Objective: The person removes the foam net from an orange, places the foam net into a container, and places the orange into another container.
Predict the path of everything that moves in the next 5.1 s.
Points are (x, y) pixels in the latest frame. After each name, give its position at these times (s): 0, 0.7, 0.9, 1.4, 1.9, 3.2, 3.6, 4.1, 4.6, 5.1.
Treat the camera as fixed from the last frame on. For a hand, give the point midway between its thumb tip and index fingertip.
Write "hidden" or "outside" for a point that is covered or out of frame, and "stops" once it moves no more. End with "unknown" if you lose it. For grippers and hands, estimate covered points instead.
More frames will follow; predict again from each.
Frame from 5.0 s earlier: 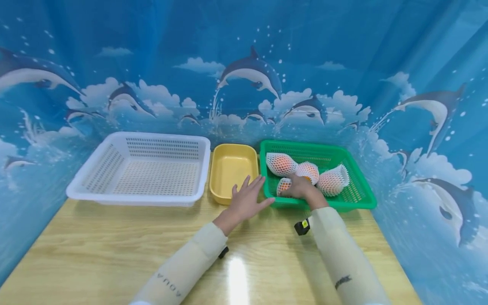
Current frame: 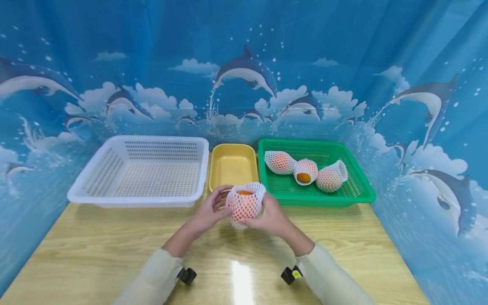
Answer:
orange: (244, 205) (240, 222) (239, 225) (238, 231) (238, 231) (236, 232) stops
white foam net: (246, 203) (241, 223) (240, 226) (238, 232) stops
left hand: (233, 198) (233, 217) (233, 219) (236, 225) (237, 227) (236, 226) (235, 226) (234, 228) (228, 228) (234, 227)
right hand: (240, 205) (236, 223) (236, 225) (236, 232) (235, 232) (237, 231) (240, 226) (238, 226) stops

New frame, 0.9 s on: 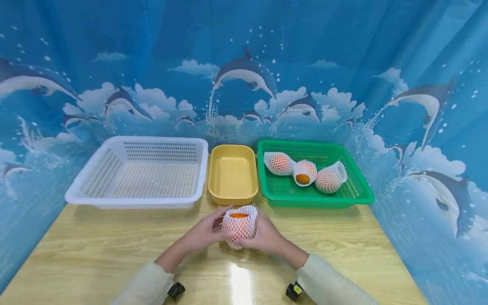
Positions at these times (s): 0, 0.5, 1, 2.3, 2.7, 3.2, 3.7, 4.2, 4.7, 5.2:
orange: (239, 226) (237, 232) (237, 232) stops
left hand: (233, 220) (235, 226) (237, 228) (235, 227) (234, 228) (233, 230) (228, 229) (233, 228) (232, 228) (228, 225)

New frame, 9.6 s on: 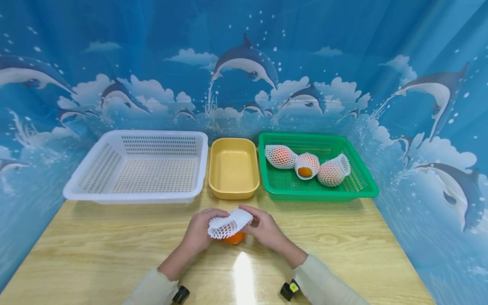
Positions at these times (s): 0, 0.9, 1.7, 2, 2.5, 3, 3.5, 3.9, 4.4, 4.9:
white foam net: (230, 224) (231, 225) (231, 226) (233, 230) (236, 218) (238, 197) (234, 181) (233, 170) (225, 166) (222, 164)
left hand: (224, 222) (226, 220) (227, 222) (226, 222) (230, 220) (233, 226) stops
right hand: (239, 217) (241, 216) (239, 217) (240, 218) (244, 215) (242, 199) (241, 184) (241, 178) (237, 173) (235, 169)

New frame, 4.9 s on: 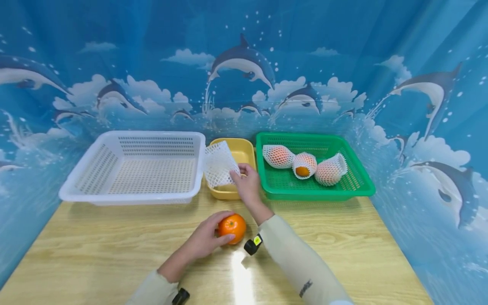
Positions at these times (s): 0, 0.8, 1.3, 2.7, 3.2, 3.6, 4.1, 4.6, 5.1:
orange: (232, 229) (232, 230) (232, 230) (231, 230) (224, 231) (211, 233) (191, 196) (178, 176) (177, 170)
white foam net: (220, 164) (222, 173) (222, 176) (226, 173) stops
left hand: (234, 225) (234, 225) (234, 226) (233, 227) (226, 227) (210, 224) (184, 190) (170, 170) (176, 166)
right hand: (233, 169) (230, 172) (223, 170) (194, 179) (194, 180) unknown

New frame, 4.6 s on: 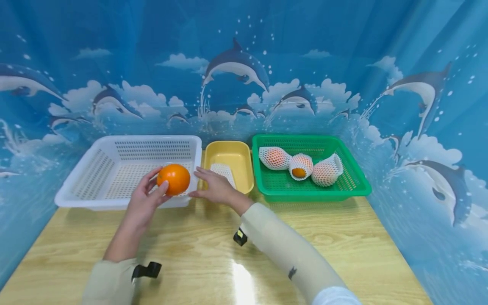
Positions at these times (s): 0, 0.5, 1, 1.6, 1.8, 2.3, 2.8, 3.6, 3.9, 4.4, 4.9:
left hand: (166, 174) (172, 169) (178, 175) (180, 181) (180, 182) (180, 181) (181, 181) (182, 181) (180, 179) (180, 165) (201, 165)

